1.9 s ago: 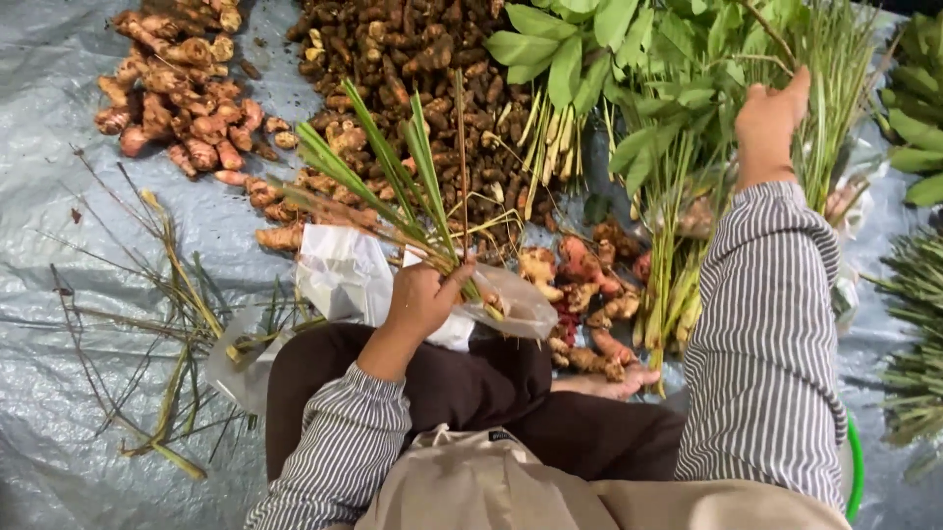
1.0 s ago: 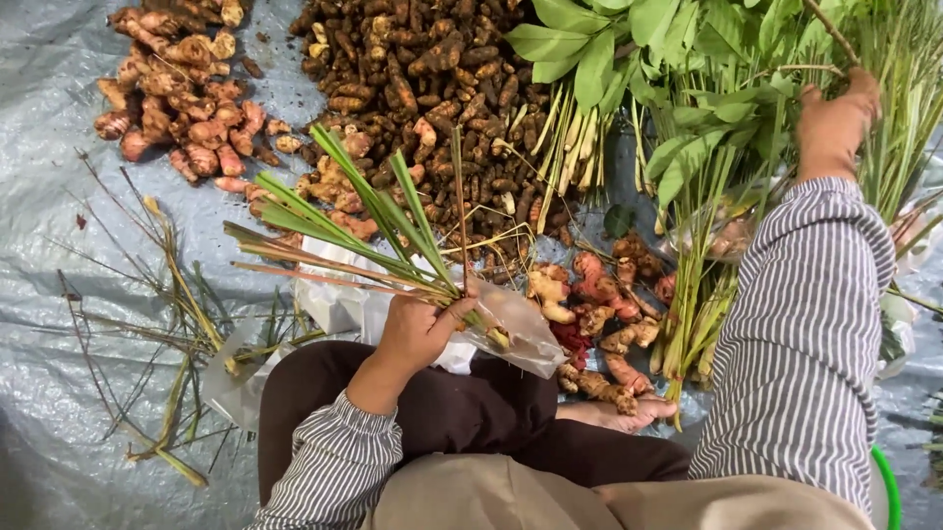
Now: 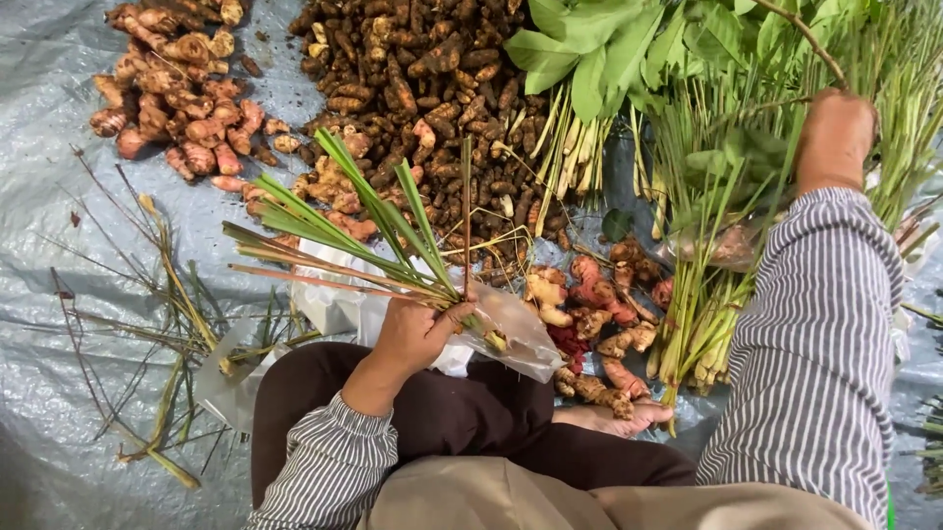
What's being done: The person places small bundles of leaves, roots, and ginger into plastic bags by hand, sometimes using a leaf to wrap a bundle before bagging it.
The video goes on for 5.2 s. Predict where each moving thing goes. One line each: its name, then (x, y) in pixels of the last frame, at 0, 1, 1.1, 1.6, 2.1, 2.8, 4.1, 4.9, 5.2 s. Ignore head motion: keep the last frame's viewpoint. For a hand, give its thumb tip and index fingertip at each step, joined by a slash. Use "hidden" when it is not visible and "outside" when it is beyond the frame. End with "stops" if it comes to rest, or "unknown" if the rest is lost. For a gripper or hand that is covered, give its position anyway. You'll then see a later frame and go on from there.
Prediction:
clear plastic bag with lemongrass stalks and roots: (492, 324) (493, 327) (494, 331) (501, 334) (489, 349) (483, 313) (502, 301) (499, 326) (500, 353)
sprig of broad green leaves: (737, 155) (755, 132) (763, 123) (741, 127) (464, 245) (483, 292) (484, 284) (488, 315) hidden
left hand: (480, 298)/(438, 343) (471, 309)/(466, 309) (470, 312)/(467, 306) (477, 304)/(470, 307) (461, 295)/(460, 332) (481, 310)/(458, 293) (478, 293)/(452, 266) (493, 320)/(469, 297) (508, 337)/(512, 321)
right hand: (825, 121)/(825, 113) (823, 102)/(808, 103) (825, 96)/(823, 80) (913, 114)/(918, 122) (553, 326)/(549, 335) (512, 326)/(506, 317) (547, 332)/(554, 318) (508, 379)/(537, 360) (495, 369)/(488, 327)

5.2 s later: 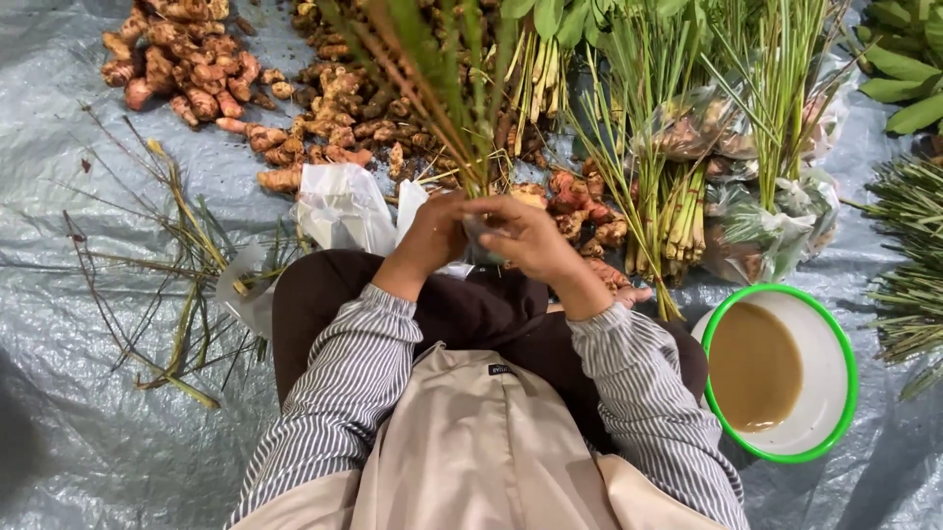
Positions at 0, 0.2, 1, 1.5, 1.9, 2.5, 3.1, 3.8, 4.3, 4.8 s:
left hand: (489, 217)/(491, 206) (468, 226)/(470, 208) (477, 199)/(486, 191) (469, 192)/(470, 187) (492, 209)/(506, 193) (490, 207)/(499, 192) (488, 207)/(504, 196) (475, 191)/(473, 208) (461, 180)/(467, 194) (436, 172)/(444, 193)
right hand: (481, 247)/(469, 206) (484, 215)/(476, 172) (498, 199)/(505, 201) (501, 200)/(494, 191) (518, 188)/(539, 183) (487, 218)/(484, 205) (508, 196)/(513, 180) (480, 220)/(480, 219) (493, 209)/(499, 215) (505, 210)/(515, 217)

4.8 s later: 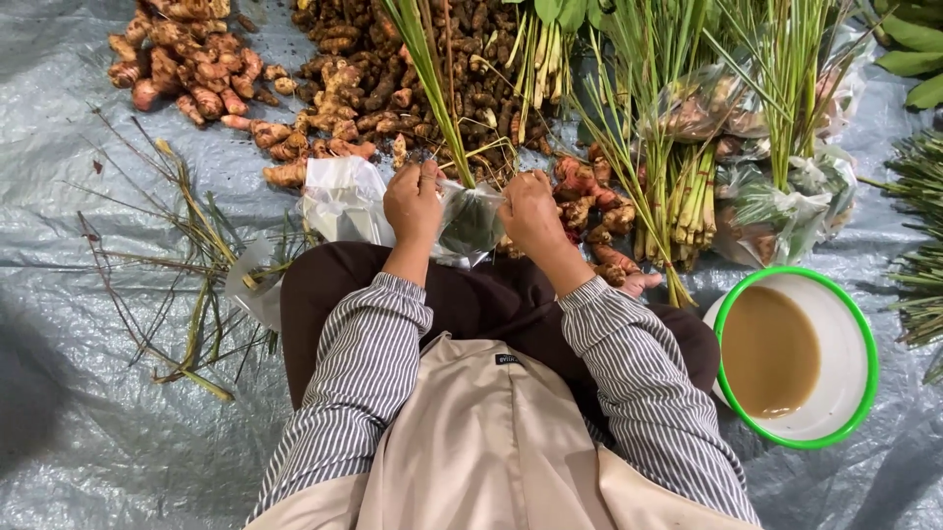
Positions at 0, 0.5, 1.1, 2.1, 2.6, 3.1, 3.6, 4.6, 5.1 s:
clear plastic bag with lemongrass stalks and roots: (470, 215) (479, 219) (476, 219) (477, 225) (487, 225) (481, 226) (489, 224) (477, 222) (476, 225)
left hand: (433, 161)/(441, 182) (490, 197)/(491, 179) (475, 181)/(475, 175) (480, 193)/(482, 187) (484, 202)/(488, 182) (478, 193)/(478, 170) (486, 202)/(479, 199) (469, 187)/(467, 195) (456, 167)/(460, 150)
right hand: (504, 198)/(514, 205) (501, 197)/(497, 183) (489, 204)/(485, 179) (480, 195)/(488, 198) (494, 191)/(500, 187) (484, 197)/(483, 191) (492, 191)/(491, 191) (476, 209)/(497, 155) (483, 214)/(486, 190)

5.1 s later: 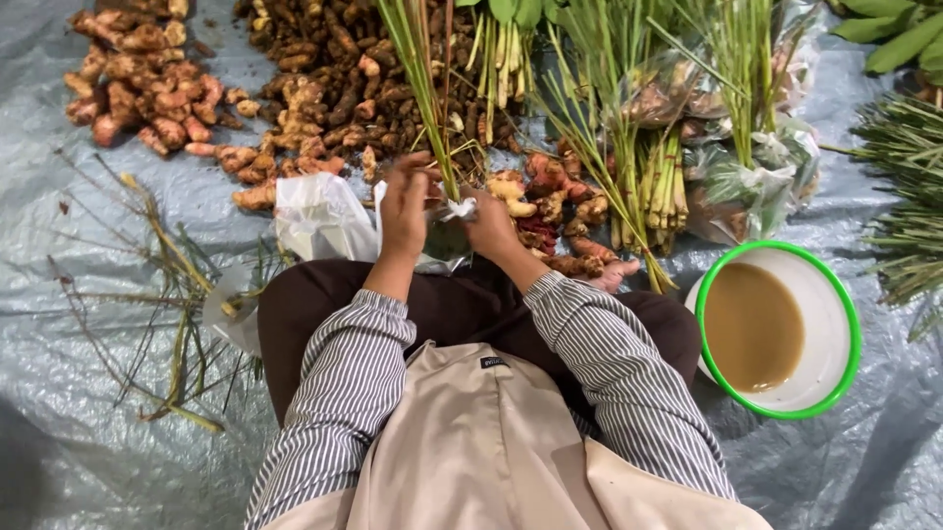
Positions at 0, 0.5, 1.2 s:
clear plastic bag with lemongrass stalks and roots: (449, 228) (713, 131) (768, 106)
left hand: (421, 173)/(424, 156) (411, 175)/(399, 149) (422, 181)/(411, 154)
right hand: (458, 217)/(458, 193) (744, 90)/(753, 84) (786, 74)/(824, 74)

